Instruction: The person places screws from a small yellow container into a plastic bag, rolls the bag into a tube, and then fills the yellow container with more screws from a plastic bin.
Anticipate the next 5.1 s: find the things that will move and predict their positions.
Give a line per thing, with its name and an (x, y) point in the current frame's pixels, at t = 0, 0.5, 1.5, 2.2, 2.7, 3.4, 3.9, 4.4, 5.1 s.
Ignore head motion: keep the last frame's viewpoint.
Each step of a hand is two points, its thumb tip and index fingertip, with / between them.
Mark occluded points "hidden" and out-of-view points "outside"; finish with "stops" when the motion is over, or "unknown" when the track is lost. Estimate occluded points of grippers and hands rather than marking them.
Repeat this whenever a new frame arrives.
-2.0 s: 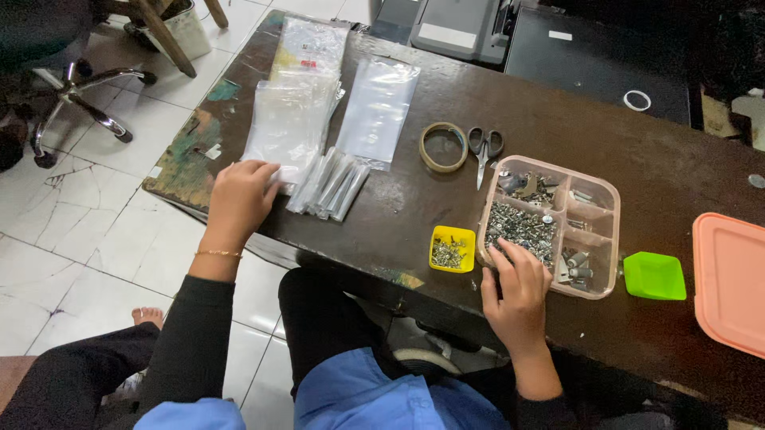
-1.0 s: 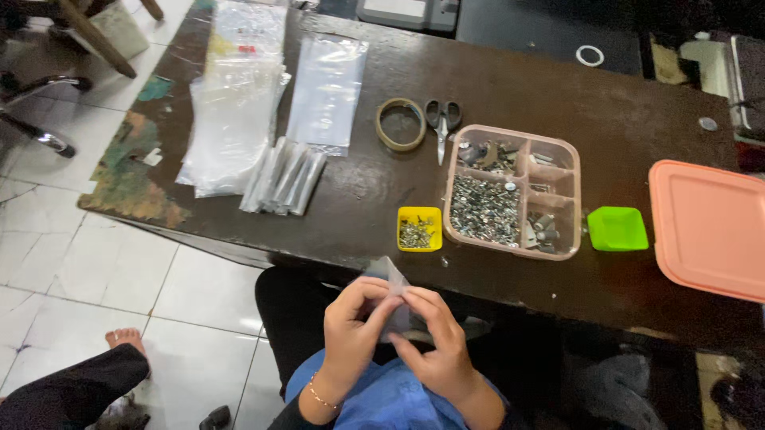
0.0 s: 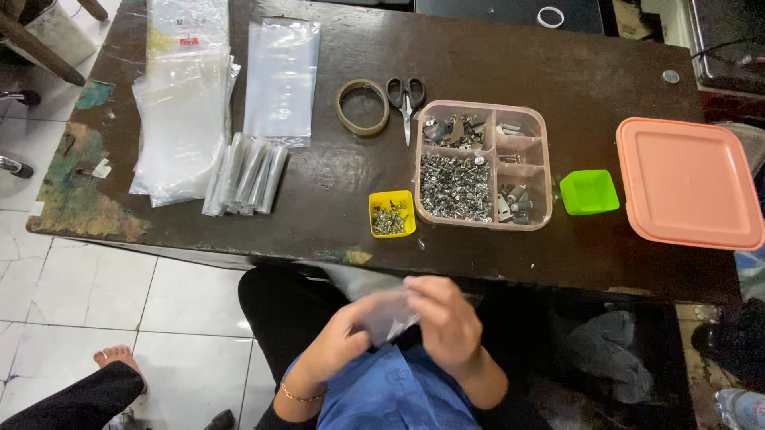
clear plastic bag: (377, 301) (327, 274) (327, 268) (347, 271) (354, 271) (368, 270) (392, 277) stops
small yellow container: (391, 214) (391, 214) (395, 298) (402, 306) (410, 279) (419, 288) (442, 283) (427, 285) (443, 282)
bunch of small screws: (387, 220) (387, 220) (398, 298) (406, 306) (411, 282) (418, 289) (430, 287) (424, 287) (415, 286)
left hand: (365, 339)/(404, 296) (312, 273)/(327, 254) (317, 271)/(326, 244) (341, 278)/(348, 247) (371, 285)/(370, 247) (375, 288)/(376, 248) (383, 285)/(400, 257) (393, 287)/(408, 258) (399, 292)/(407, 259)
right hand: (419, 308)/(412, 302) (401, 277)/(397, 254) (399, 328)/(414, 282) (412, 334)/(416, 284) (409, 308)/(441, 252) (414, 318)/(436, 264) (432, 317)/(462, 245) (418, 313)/(438, 256) (447, 310)/(471, 253)

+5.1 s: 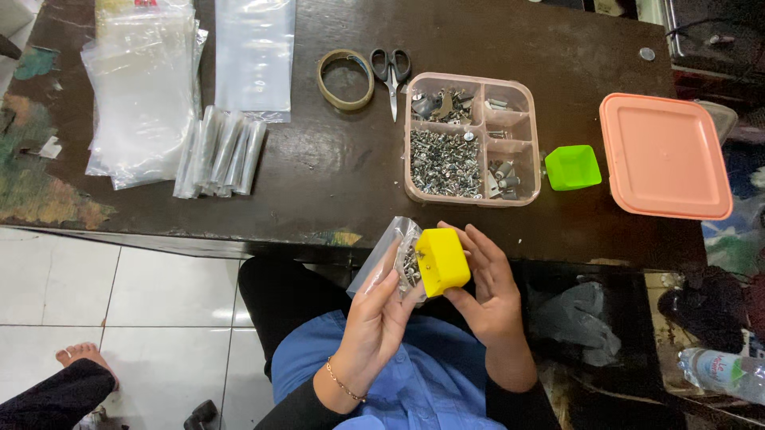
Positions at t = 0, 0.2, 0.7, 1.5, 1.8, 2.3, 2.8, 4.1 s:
clear plastic bag: (387, 260) (388, 260) (388, 262) (298, 256) (348, 261) (353, 269) (352, 266) (389, 270)
small yellow container: (441, 260) (444, 263) (452, 260) (370, 193) (370, 193) (370, 193) (406, 180) (473, 179)
pink divided plastic bin: (472, 140) (472, 140) (472, 140) (472, 140) (472, 140) (481, 94) (486, 87) (486, 87)
bunch of small screws: (409, 266) (412, 264) (414, 267) (312, 254) (360, 261) (361, 266) (360, 262) (391, 270)
left hand: (395, 273)/(400, 239) (397, 274)/(400, 240) (400, 276)/(402, 243) (309, 272)/(301, 230) (353, 282)/(355, 239) (354, 287)/(355, 243) (353, 285)/(353, 242) (397, 294)/(389, 241)
right hand: (447, 288)/(468, 230) (439, 294)/(473, 236) (469, 285)/(481, 226) (369, 233)/(385, 179) (419, 216)/(422, 182) (451, 151)/(426, 123) (394, 204)/(384, 181) (429, 242)/(428, 245)

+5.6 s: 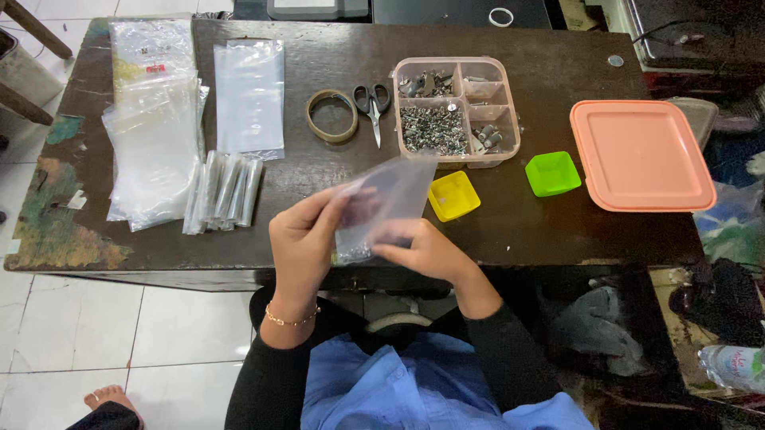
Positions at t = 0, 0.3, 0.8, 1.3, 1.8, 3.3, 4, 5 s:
clear plastic bag: (380, 209) (373, 206) (386, 180) (404, 161) (393, 176) (383, 170) (382, 198) (378, 182)
bunch of small screws: (355, 252) (365, 231) (383, 221) (370, 218) (376, 220) (383, 217) (384, 231) (377, 233)
left hand: (358, 195)/(368, 188) (357, 191)/(346, 195) (373, 235)/(357, 208) (376, 230)/(371, 206) (356, 212)/(357, 210) (369, 221)/(371, 218) (359, 217)/(349, 200) (348, 237)/(348, 233)
right hand: (375, 249)/(367, 242) (382, 225)/(373, 220) (394, 210)/(382, 209) (386, 227)/(384, 216) (384, 227)/(381, 215) (396, 222)/(396, 204) (397, 215)/(397, 204) (395, 220)/(390, 205)

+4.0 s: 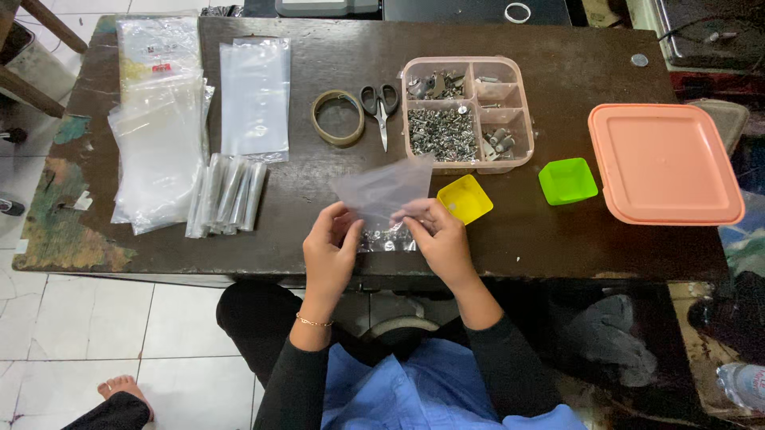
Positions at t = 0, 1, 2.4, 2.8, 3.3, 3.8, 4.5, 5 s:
clear plastic bag: (385, 205) (381, 188) (355, 196) (355, 191) (355, 197) (364, 202) (368, 202) (373, 204)
bunch of small screws: (386, 240) (379, 241) (376, 256) stops
left hand: (361, 224)/(351, 206) (350, 244)/(350, 240) (349, 244)/(348, 232) (343, 242)/(315, 212) (371, 262)/(369, 236) (360, 262)/(368, 253) (362, 263)/(363, 255) (351, 259)/(358, 246)
right hand: (401, 222)/(401, 210) (399, 227)/(393, 212) (395, 237)/(393, 198) (395, 233)/(406, 182) (389, 245)/(372, 239) (391, 260)/(380, 248) (391, 260)/(383, 251) (404, 251)/(401, 253)

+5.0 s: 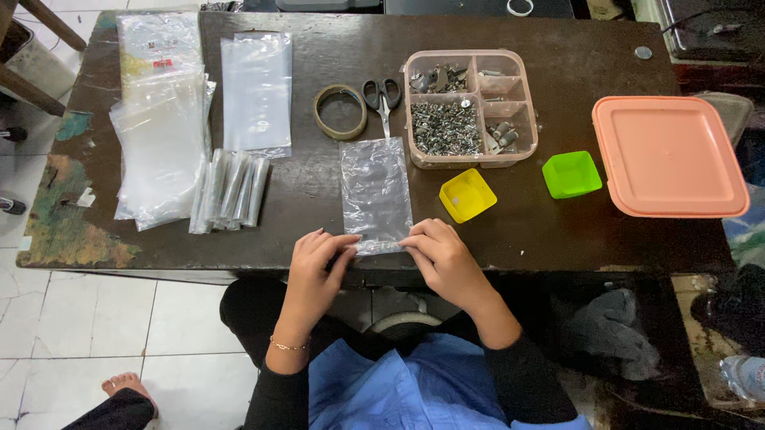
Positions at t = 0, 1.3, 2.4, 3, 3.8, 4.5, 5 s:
clear plastic bag: (375, 197) (373, 196) (371, 202) (367, 200) (365, 203) (368, 207) (361, 204)
left hand: (353, 253)/(360, 240) (359, 263)/(375, 249) (357, 254)/(359, 253) (348, 256)/(360, 252) (349, 265)/(362, 260) (354, 271)/(352, 249) (357, 238)/(336, 231)
right hand: (406, 245)/(404, 247) (392, 249)/(384, 248) (401, 248)/(398, 250) (401, 240)/(395, 245) (400, 251)/(391, 250) (398, 260)/(394, 241) (395, 232)/(400, 216)

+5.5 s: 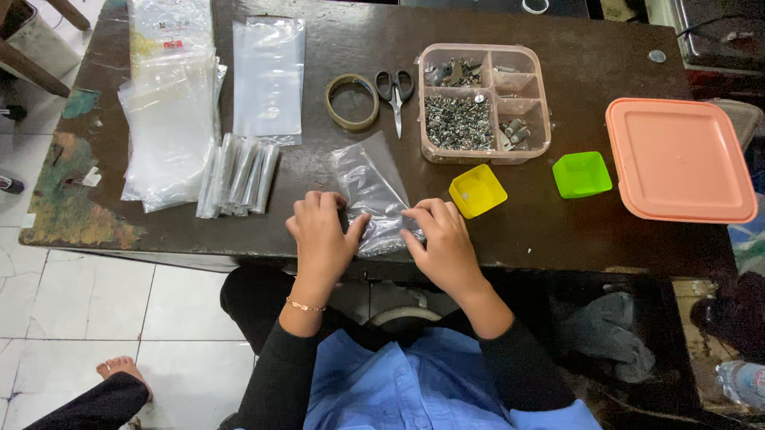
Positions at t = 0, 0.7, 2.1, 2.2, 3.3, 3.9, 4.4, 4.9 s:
clear plastic bag: (373, 197) (381, 194) (373, 192) (382, 194) (380, 198) (382, 212) (368, 166) (360, 179)
bunch of small screws: (382, 245) (389, 232) (380, 231) (376, 230) (384, 234) (388, 228) (383, 223) (364, 222)
left hand: (366, 223)/(342, 209) (365, 210)/(352, 201) (355, 219)/(353, 200) (354, 216)/(355, 205) (349, 217)/(351, 213) (355, 217)/(359, 218) (350, 208)/(354, 198) (340, 200)/(315, 166)
right hand: (405, 234)/(404, 215) (404, 220)/(401, 215) (404, 213)/(407, 195) (399, 217)/(403, 195) (407, 159)/(403, 160) (411, 203)/(410, 201) (410, 178)/(416, 137) (380, 228)/(373, 217)

